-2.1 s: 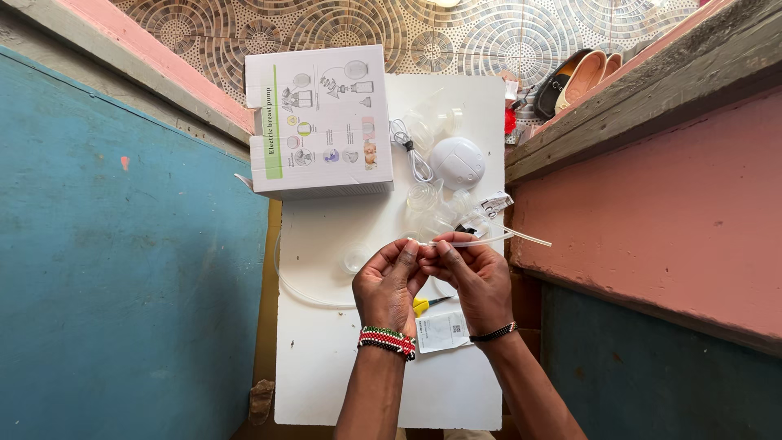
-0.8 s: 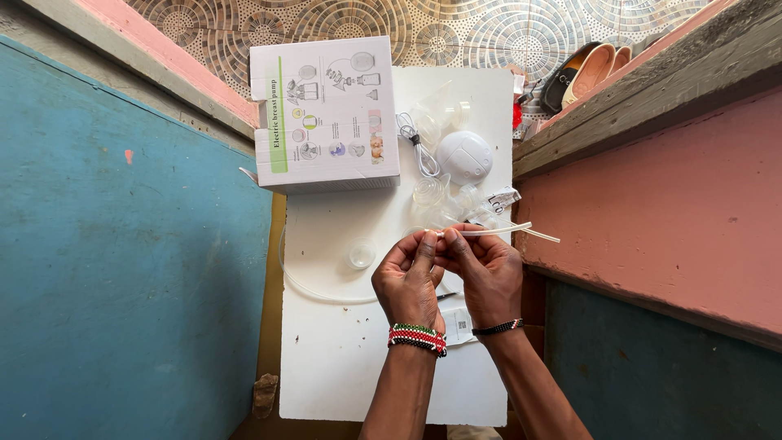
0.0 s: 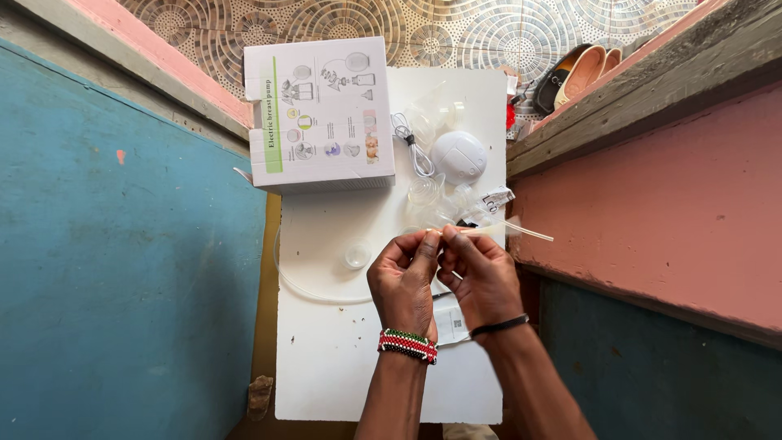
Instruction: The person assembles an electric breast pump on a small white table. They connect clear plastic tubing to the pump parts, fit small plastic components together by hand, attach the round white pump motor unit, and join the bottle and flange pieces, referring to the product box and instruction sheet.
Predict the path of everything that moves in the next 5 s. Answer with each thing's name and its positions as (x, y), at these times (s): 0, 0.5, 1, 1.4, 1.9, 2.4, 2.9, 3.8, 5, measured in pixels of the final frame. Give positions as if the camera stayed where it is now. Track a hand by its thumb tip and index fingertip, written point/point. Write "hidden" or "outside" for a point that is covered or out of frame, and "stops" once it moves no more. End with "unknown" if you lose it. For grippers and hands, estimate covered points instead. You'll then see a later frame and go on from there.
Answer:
small white tube connector: (439, 232) (436, 238) (436, 230) (436, 233) (424, 263) (445, 287) (444, 268) (428, 290) hidden
clear plastic tube: (299, 292) (299, 292) (299, 292) (299, 292) (299, 292) (299, 292) (305, 304) (333, 258) (301, 279)
clear plastic tube: (491, 227) (514, 230) (512, 230) (511, 230) (493, 223) (487, 252) stops
clear bottle with flange: (426, 204) (426, 204) (426, 204) (426, 204) (426, 204) (426, 204) (426, 204) (409, 230) (414, 233)
left hand: (430, 236)/(431, 235) (429, 236)/(431, 238) (430, 230)/(431, 230) (430, 237)/(431, 238) (421, 259)/(427, 258) (412, 291)/(408, 281) (382, 316)/(384, 310) (415, 259)/(412, 270) (286, 294)/(294, 316)
right hand: (456, 231)/(450, 233) (443, 253)/(447, 238) (443, 236)/(444, 234) (448, 235)/(445, 258) (431, 269)/(433, 267) (456, 294)/(444, 292) (424, 262)/(427, 272) (408, 300)/(414, 302) (424, 240)/(417, 251)

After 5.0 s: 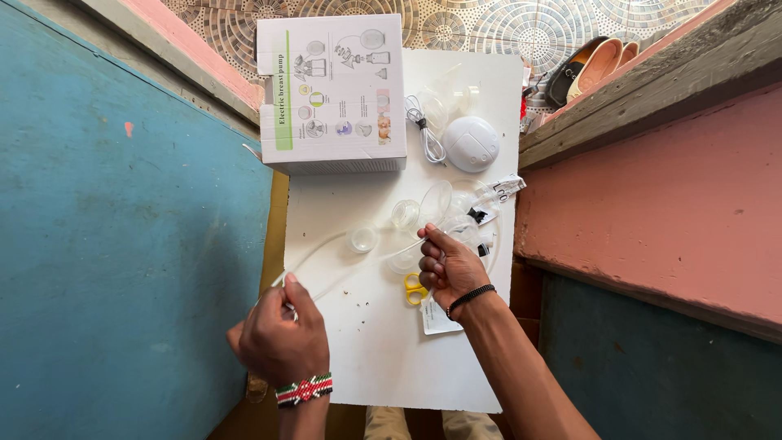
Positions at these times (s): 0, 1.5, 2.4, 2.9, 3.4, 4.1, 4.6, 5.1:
small white tube connector: hidden (437, 222) (437, 220) (438, 221) (437, 223) (443, 226) (458, 226) (454, 227)
left hand: (289, 274)/(297, 297) (412, 207)/(410, 207) (416, 214)/(419, 229) (427, 222)/(430, 228) (431, 227)/(437, 234) (439, 223)/(447, 237) (448, 228)/(452, 233) (440, 229)/(448, 231)
right hand: (431, 224)/(424, 236) (446, 215)/(417, 216) (451, 221)/(440, 216) (452, 219)/(441, 214) (449, 221)/(441, 218) (456, 226)/(445, 223) (475, 228)/(460, 217) (461, 233)/(451, 243)

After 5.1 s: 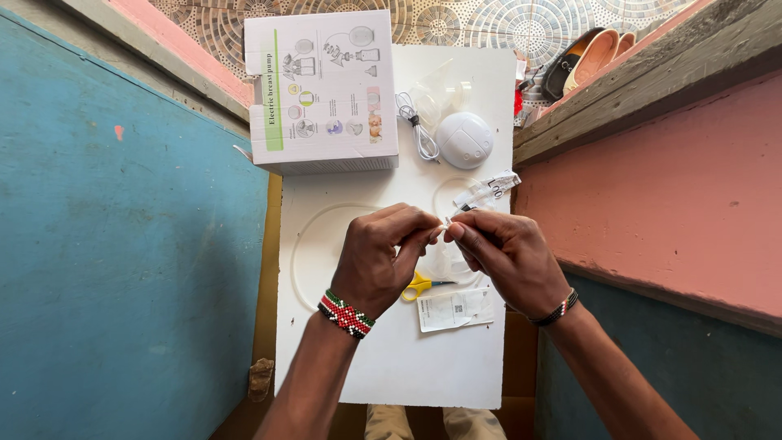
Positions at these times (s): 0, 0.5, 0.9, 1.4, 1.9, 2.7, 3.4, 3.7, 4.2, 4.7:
small white tube connector: (446, 224) (447, 227) (451, 225) (454, 242) (442, 221) (445, 224) (441, 219) (439, 217) (439, 192) (436, 213)
clear plastic tube: (292, 259) (294, 254) (290, 259) (291, 258) (294, 260) (300, 251) (296, 251) (296, 252) (298, 247) (299, 243)
clear plastic tube: (450, 180) (450, 180) (450, 180) (450, 180) (450, 180) (496, 203) (477, 190) (476, 206) (484, 198) (546, 171)
left hand: (432, 226)/(440, 228) (441, 232)/(440, 238) (444, 221)/(444, 231) (446, 246)/(451, 252) (428, 220)/(409, 202) (431, 209)/(442, 208) (431, 204)/(440, 221) (461, 203)/(455, 206) (460, 191)/(454, 180) (468, 255)/(442, 227)
right hand: (453, 230)/(445, 240) (454, 232)/(452, 258) (456, 230)/(457, 229) (462, 247)/(459, 270) (455, 226)/(438, 240) (501, 200)/(499, 203) (476, 184)/(485, 184) (483, 205)/(472, 196) (506, 236)/(499, 242) (551, 209)/(525, 240)

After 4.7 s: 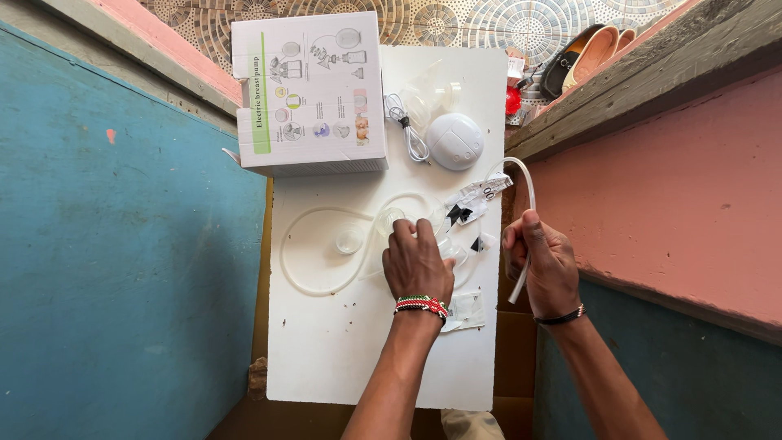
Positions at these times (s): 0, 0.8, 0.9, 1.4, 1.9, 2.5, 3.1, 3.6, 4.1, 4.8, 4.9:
small white tube connector: (420, 220) (416, 251) (414, 249) hidden hidden (434, 232) (384, 251) (399, 248) (417, 241) stops
clear plastic tube: (528, 178) (553, 212) (559, 211) (479, 269) (460, 266) (483, 262) (475, 255) (439, 260) (441, 244) stops
left hand: (454, 261)/(427, 233) (428, 249)/(412, 247) (424, 245)/(412, 247) (457, 269)/(451, 234) (445, 264)/(439, 235) (448, 244)/(434, 229) (391, 248)/(391, 239) (387, 248)/(410, 240) (410, 245)/(414, 231) (416, 241)/(417, 227) (417, 241)/(414, 230)
right hand: (534, 216)/(509, 247) (490, 253)/(476, 244) (488, 250)/(477, 243) (487, 270)/(485, 262) (457, 282)/(458, 278) (501, 269)/(485, 260) (493, 255)/(495, 257) (452, 261)/(445, 259) (430, 242)/(432, 237) stops

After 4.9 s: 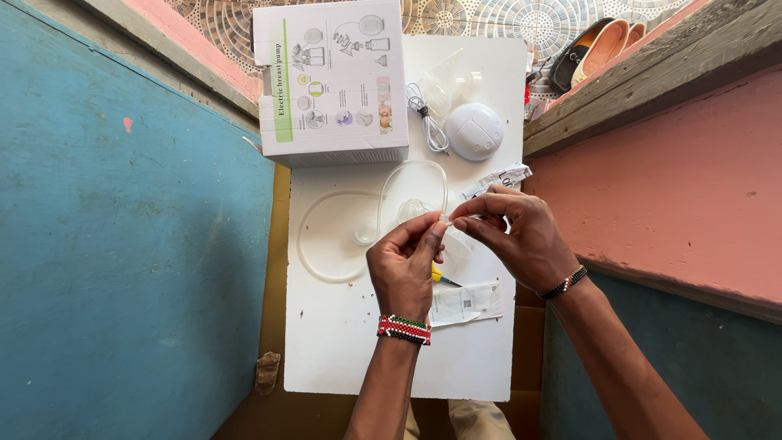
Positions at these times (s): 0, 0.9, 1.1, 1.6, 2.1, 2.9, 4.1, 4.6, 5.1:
round white pump motor unit: (474, 131) (474, 131) (474, 131) (474, 131) (474, 131) (474, 131) (474, 131) (468, 126) (468, 188)
small white tube connector: (445, 221) (445, 222) (436, 227) (438, 232) (435, 235) (427, 213) (417, 215) hidden hidden
clear plastic tube: (299, 237) (313, 232) (309, 232) (302, 235) (306, 238) (307, 239) (298, 218) (293, 224) (295, 229)
clear plastic tube: (474, 220) (478, 225) (482, 226) (480, 228) (472, 242) (460, 216) (469, 219) (457, 207) hidden
left hand: (443, 224)/(439, 214) (440, 221)/(438, 214) (419, 218)/(433, 224) (432, 241)/(443, 241) (432, 237)/(441, 234) (423, 219)/(424, 208) (413, 220)/(410, 214) (402, 218)/(414, 180) (407, 195)/(417, 187)
right hand: (456, 224)/(458, 218) (454, 221)/(450, 221) (454, 223)/(450, 221) (454, 230)/(456, 220) (442, 238)/(443, 229) (461, 188)/(448, 199) (461, 145)/(465, 125) (452, 137)/(476, 92) (518, 162)/(464, 156)

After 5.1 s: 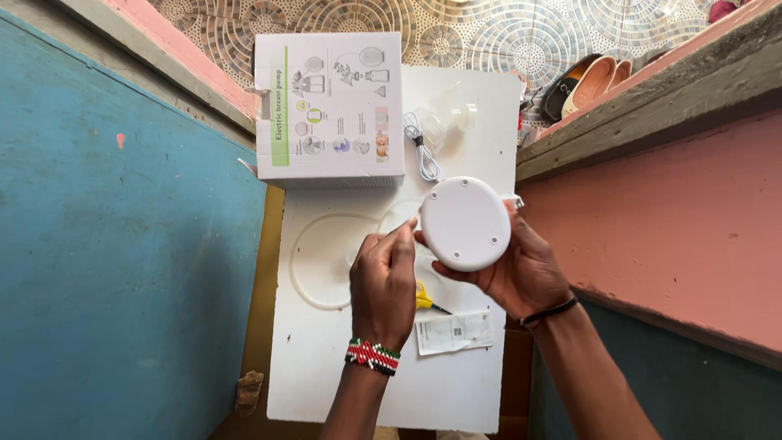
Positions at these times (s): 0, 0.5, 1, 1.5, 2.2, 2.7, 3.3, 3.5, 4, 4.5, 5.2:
round white pump motor unit: (466, 224) (445, 244) (453, 246) (457, 251) (453, 251) (413, 229) (427, 239) (426, 242) (422, 241) (418, 243) (407, 239)
small white tube connector: hidden hidden hidden (413, 235) (412, 230) hidden hidden hidden (465, 244) (465, 216) (453, 225)
clear plastic tube: hidden hidden hidden hidden hidden (497, 238) (517, 223) (498, 213) (488, 216) hidden hidden
left hand: (405, 230)/(415, 220) (431, 230)/(418, 225) (442, 239)/(424, 221) (454, 269)/(437, 221) (473, 284)/(434, 228) (403, 223)/(416, 217) (443, 249)/(424, 224) (447, 253)/(419, 209) (413, 261)/(411, 207) (422, 286)/(411, 219) (434, 237)/(379, 212)
right hand: (515, 202)/(462, 192) (460, 246)/(434, 232) (486, 229)/(442, 222) (484, 246)/(448, 224) (483, 209)/(445, 216) (451, 254)/(413, 251) (472, 263)/(463, 252) (475, 252)/(463, 242) (474, 232)/(463, 234) (461, 220)/(448, 215) (452, 232)/(446, 219)

